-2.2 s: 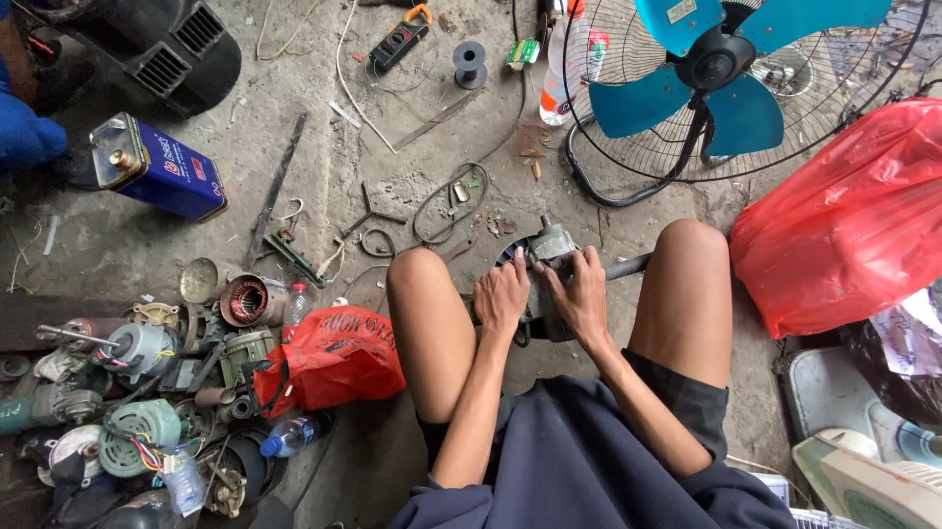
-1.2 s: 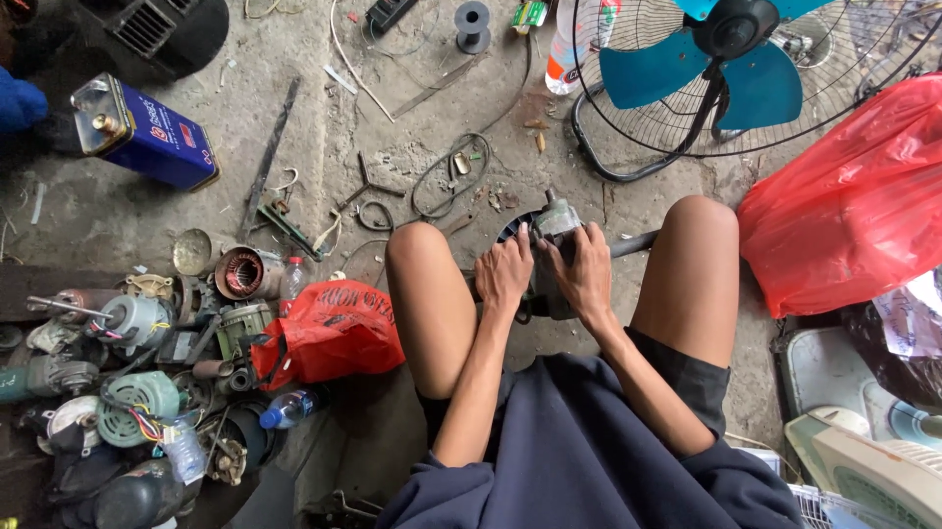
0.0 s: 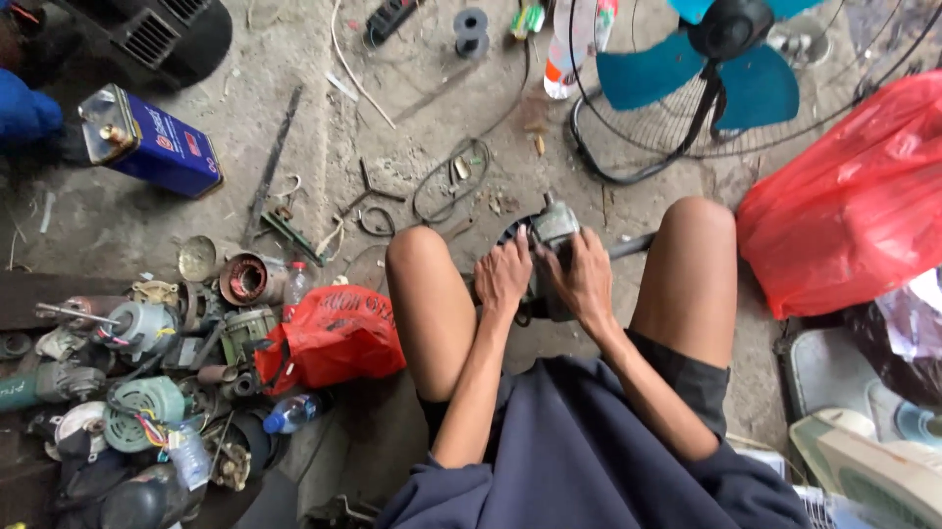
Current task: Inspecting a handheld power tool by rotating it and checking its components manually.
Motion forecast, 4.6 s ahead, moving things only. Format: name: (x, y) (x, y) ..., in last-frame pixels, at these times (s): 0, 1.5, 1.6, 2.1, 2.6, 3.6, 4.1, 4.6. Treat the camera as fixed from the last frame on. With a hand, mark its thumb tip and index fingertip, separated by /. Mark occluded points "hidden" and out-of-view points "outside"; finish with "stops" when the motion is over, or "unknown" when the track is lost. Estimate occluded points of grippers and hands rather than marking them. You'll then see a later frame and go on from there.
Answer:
right hand: (541, 254)/(566, 248) (540, 237)/(560, 235) (531, 232)/(560, 236) (536, 251)/(560, 248) (536, 240)/(557, 238) (542, 250)/(560, 247) stops

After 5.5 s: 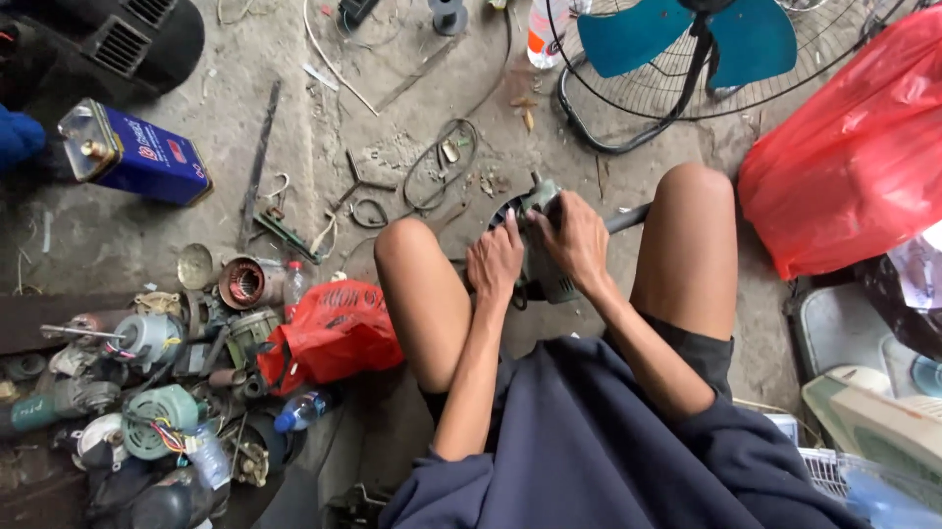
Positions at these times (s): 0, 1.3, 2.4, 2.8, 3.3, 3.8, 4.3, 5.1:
small dark sandpaper piece: (552, 213) (557, 218) (568, 223) stops
right hand: (532, 216)/(556, 213) (538, 218)/(562, 221) (540, 225)/(564, 223) (542, 215)/(563, 214) (544, 232)/(565, 230) (544, 226)/(567, 228) (542, 215)/(565, 216) (542, 218)/(567, 226)

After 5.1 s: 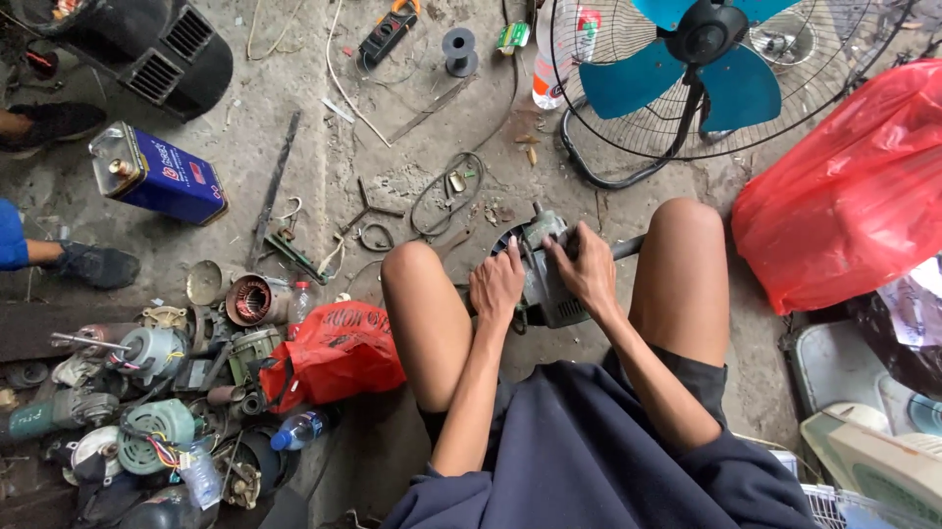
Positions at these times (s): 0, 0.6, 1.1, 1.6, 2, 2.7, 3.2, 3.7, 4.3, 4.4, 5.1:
small dark sandpaper piece: (570, 244) (574, 235) (576, 246) (576, 230) (566, 238) (566, 248) (564, 239) (557, 249) (555, 249) (554, 237) (553, 254)
right hand: (545, 241)/(569, 249) (549, 232)/(572, 238) (545, 247)/(568, 249) (549, 228)/(571, 234) (543, 241)/(561, 242) (542, 257)/(559, 254) (543, 244)/(558, 244) (542, 257)/(556, 255) (541, 262)/(551, 250) (540, 243)/(552, 237) (529, 268)/(550, 262)

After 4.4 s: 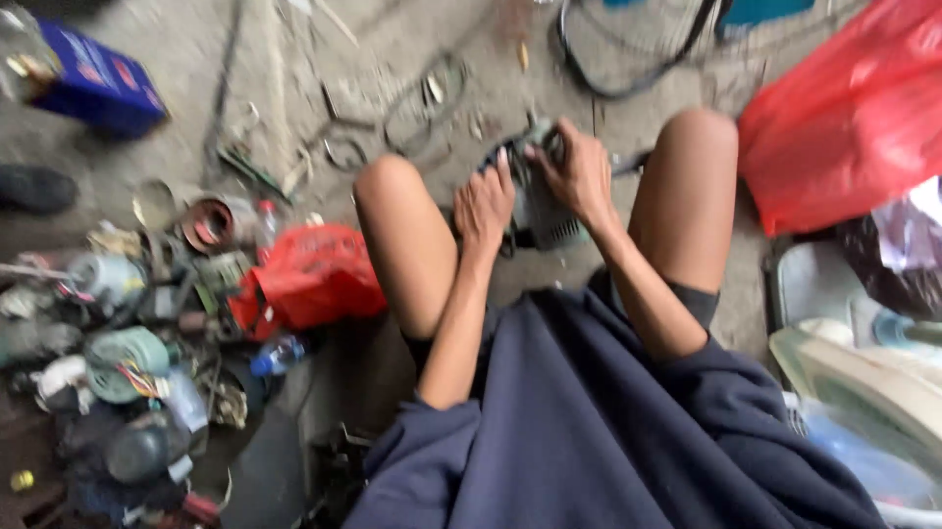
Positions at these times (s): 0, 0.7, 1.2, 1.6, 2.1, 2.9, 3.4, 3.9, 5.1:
small dark sandpaper piece: (552, 147) (550, 166) (610, 130) (603, 127) (600, 128) (616, 133) (602, 140) (598, 154) (613, 170)
left hand: (502, 157)/(494, 191) (501, 154)/(493, 191) (500, 148)/(492, 190) (501, 150)/(494, 190) (507, 150)/(492, 149) (524, 160)/(503, 153) (542, 162)/(508, 171) (560, 197)/(505, 167) (566, 185)/(506, 168)
right hand: (536, 154)/(550, 147) (524, 182)/(547, 175) (596, 127)/(610, 134) (586, 132)/(595, 115) (584, 128)/(591, 124) (594, 130)/(604, 129) (582, 148)/(590, 134) (572, 172)/(586, 166) (586, 178)/(595, 175)

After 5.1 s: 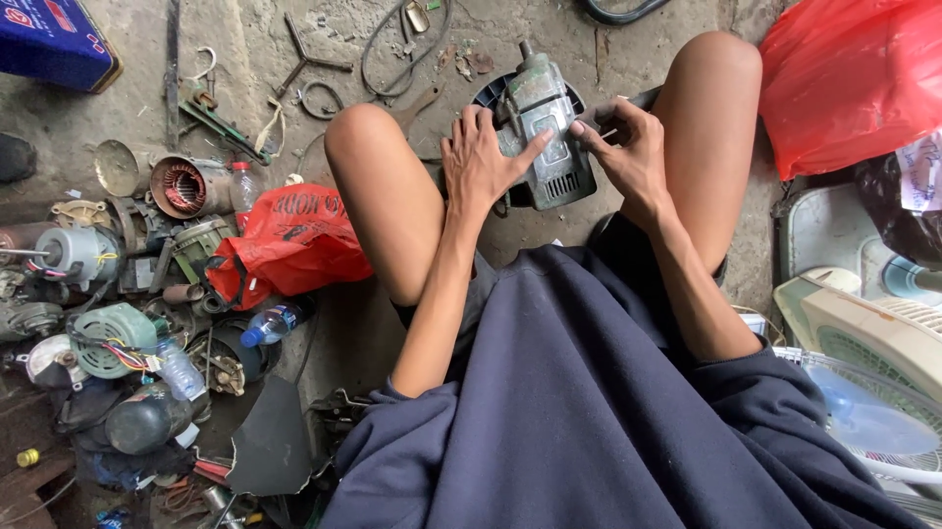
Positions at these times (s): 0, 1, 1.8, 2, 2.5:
small dark sandpaper piece: (602, 119) (600, 117) (582, 142) stops
left hand: (551, 138)/(486, 120) (561, 144)/(485, 128) (501, 102)/(484, 136) stops
right hand: (572, 129)/(582, 125) (576, 121)/(586, 121) (551, 152)/(571, 157) (550, 153)/(570, 161) (549, 146)/(580, 145)

